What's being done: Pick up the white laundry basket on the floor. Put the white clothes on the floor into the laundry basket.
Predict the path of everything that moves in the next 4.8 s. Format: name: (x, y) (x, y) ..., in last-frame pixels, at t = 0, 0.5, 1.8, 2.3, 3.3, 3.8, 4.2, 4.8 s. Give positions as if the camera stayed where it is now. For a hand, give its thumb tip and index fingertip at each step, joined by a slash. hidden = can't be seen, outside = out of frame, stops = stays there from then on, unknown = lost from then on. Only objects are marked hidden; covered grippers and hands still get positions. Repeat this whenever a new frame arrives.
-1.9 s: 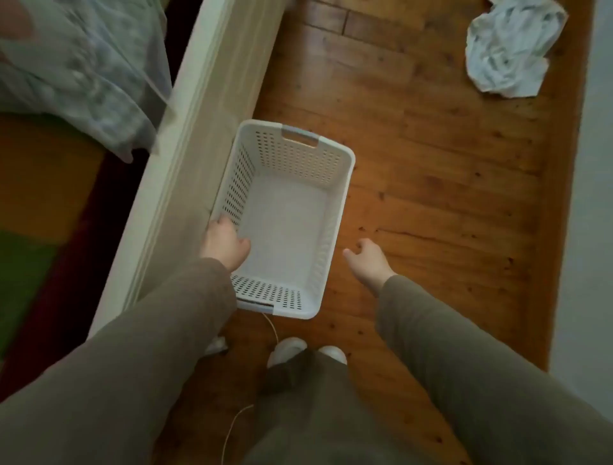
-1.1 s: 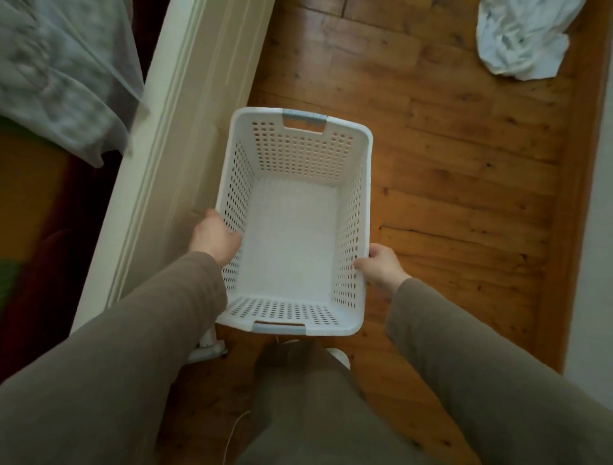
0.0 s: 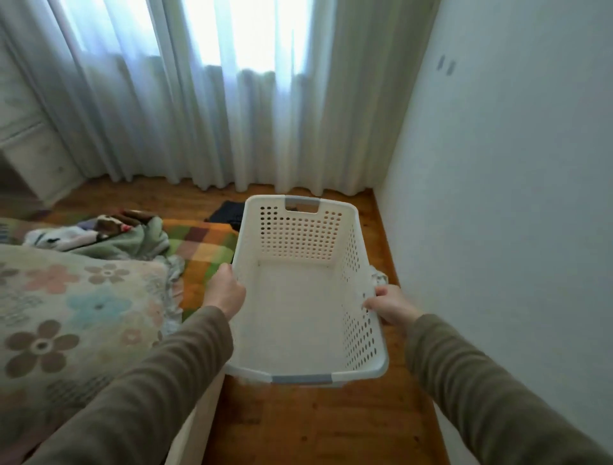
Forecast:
white laundry basket: (303, 292) (314, 209) (356, 114) (347, 108) (338, 198) (328, 240) (325, 256) (329, 261)
left hand: (235, 279)/(238, 274) (232, 172)/(237, 173) (309, 77)/(314, 79) (309, 76)/(312, 78) (313, 186)/(314, 186) (309, 229)/(309, 228) (309, 246)/(309, 244) (316, 250)/(315, 246)
right hand: (361, 302)/(357, 300) (387, 198)/(382, 198) (405, 88)/(404, 94) (388, 90)/(386, 94) (364, 202)/(363, 201) (351, 247)/(350, 247) (344, 264)/(344, 264) (353, 269)/(349, 272)

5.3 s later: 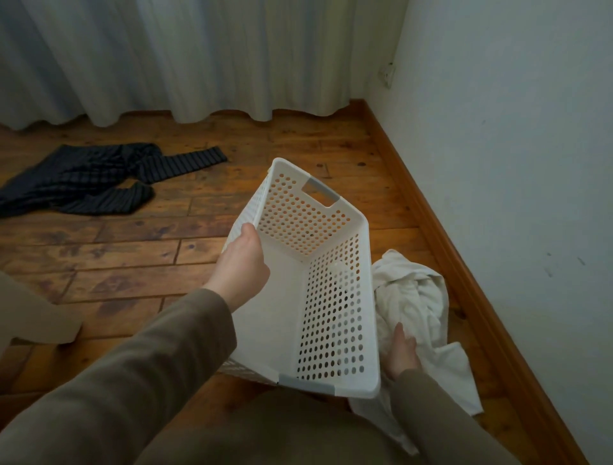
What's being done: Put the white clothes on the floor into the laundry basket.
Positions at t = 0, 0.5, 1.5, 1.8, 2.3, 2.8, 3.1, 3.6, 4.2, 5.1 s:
white garment: (417, 331) (414, 325) (348, 296) (326, 305) (323, 299) (323, 291) (302, 310) (293, 324) (303, 315) (271, 331)
left hand: (256, 256)/(259, 229) (265, 258)/(272, 227) (261, 256)/(265, 230) (258, 256)/(263, 231) (261, 257)/(266, 230) (264, 259)/(269, 231) (261, 256)/(262, 239) (251, 257)/(257, 230) (255, 257)/(260, 227) (244, 256)/(252, 232)
right hand: (375, 336)/(400, 322) (386, 347)/(384, 353) (278, 288)/(287, 270) (403, 267)/(398, 264) (377, 257)/(369, 270) (374, 238)/(367, 223) (278, 267)/(257, 255) (396, 276)/(395, 281) (376, 255)/(372, 247) (283, 289)/(283, 275)

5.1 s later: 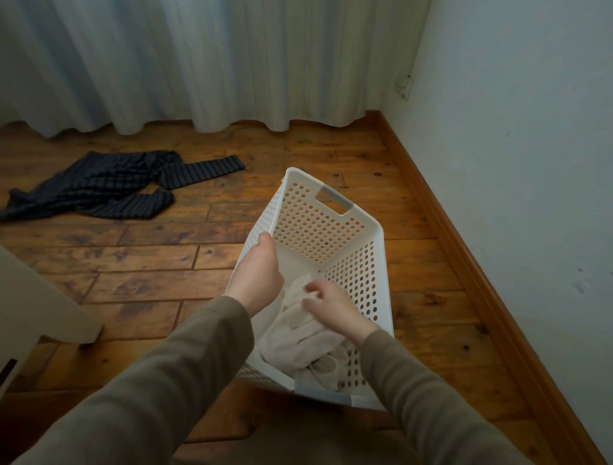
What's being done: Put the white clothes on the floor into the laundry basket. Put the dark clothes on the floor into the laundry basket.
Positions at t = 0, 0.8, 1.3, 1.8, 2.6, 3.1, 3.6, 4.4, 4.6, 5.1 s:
white laundry basket: (310, 290) (294, 254) outside hidden hidden hidden outside outside outside outside
white garment: (305, 337) (313, 289) (286, 21) hidden hidden hidden outside outside outside outside
left hand: (267, 262)/(275, 239) (218, 242)/(220, 235) outside unknown
right hand: (303, 297)/(303, 283) (356, 248)/(353, 242) outside unknown

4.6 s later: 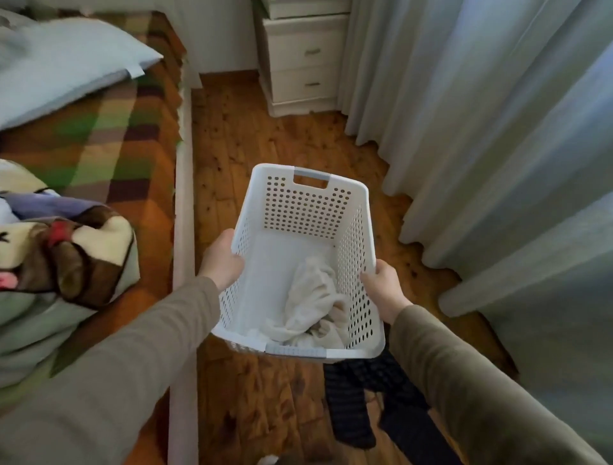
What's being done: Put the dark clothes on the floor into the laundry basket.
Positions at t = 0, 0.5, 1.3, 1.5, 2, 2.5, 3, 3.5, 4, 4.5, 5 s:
white laundry basket: (303, 263) (291, 301) (296, 311) (302, 312) (306, 316) (309, 320) (318, 323) (323, 325) (319, 323) (314, 319) (310, 317)
white garment: (311, 307) (293, 329) (289, 335) (293, 335) (299, 338) (305, 341) (306, 361) (310, 362) (308, 361) (319, 359) (322, 356)
dark striped shirt: (381, 393) (381, 393) (381, 393) (381, 393) (374, 354) (356, 347) (346, 348) (340, 336) (337, 333) (316, 341) (313, 332)
left hand: (239, 253)/(245, 234) (261, 295)/(265, 272) (275, 300)/(277, 279) (281, 299)/(285, 279) (293, 302)/(300, 281) (300, 306)/(312, 286) (310, 314)/(321, 291) (313, 313)/(327, 292) (309, 313)/(320, 290) (303, 312)/(311, 290) (295, 310)/(300, 286)
right hand: (367, 274)/(361, 273) (329, 313)/(326, 309) (332, 320)/(324, 324) (343, 323)/(344, 321) (340, 347)/(344, 341) (368, 312)/(370, 307) (310, 314)/(313, 307) (374, 342)/(371, 346) (375, 338)/(370, 337) (318, 302)/(309, 301) (349, 310)/(347, 312)

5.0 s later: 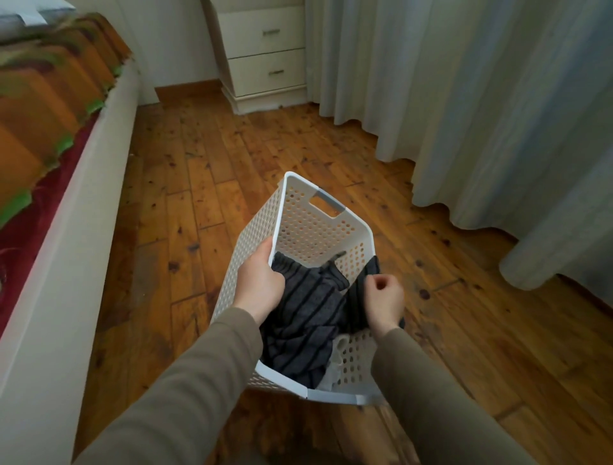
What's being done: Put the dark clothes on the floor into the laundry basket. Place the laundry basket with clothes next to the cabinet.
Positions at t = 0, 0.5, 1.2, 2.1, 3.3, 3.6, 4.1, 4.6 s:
white laundry basket: (299, 288) (302, 289) (305, 286) (290, 286) outside hidden hidden hidden
white garment: (334, 362) (334, 361) hidden (312, 368) (365, 70) hidden hidden hidden
dark striped shirt: (308, 316) (309, 313) (298, 320) (272, 313) outside hidden hidden hidden
left hand: (267, 275)/(272, 233) (267, 275)/(271, 233) (260, 274)/(268, 231) (243, 279)/(245, 239) outside unknown
right hand: (369, 276)/(366, 281) (382, 292)/(372, 301) (285, 336)/(273, 297) (280, 326)/(293, 292) outside/(406, 15) unknown

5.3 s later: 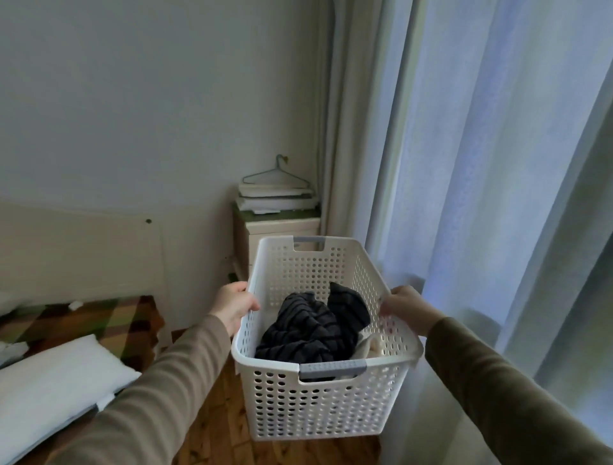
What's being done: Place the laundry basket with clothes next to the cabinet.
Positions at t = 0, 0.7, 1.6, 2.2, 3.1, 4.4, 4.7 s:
white laundry basket: (321, 336) (280, 269) (297, 251) (304, 263) (295, 318) (287, 370) (287, 371)
white garment: (368, 346) (307, 280) (314, 259) (307, 278) (292, 339) (284, 391) (280, 392)
dark striped shirt: (311, 328) (274, 264) (293, 249) (296, 266) (289, 323) (282, 374) (282, 373)
left hand: (255, 310)/(252, 288) (240, 248)/(242, 236) (271, 239)/(272, 232) (283, 253)/(289, 249) (277, 309)/(283, 306) (272, 357)/(277, 352) (271, 358)/(275, 352)
right hand: (386, 311)/(380, 311) (325, 260)/(324, 262) (327, 244)/(325, 245) (327, 268)/(327, 267) (314, 326)/(315, 331) (302, 381)/(305, 381) (298, 381)/(303, 381)

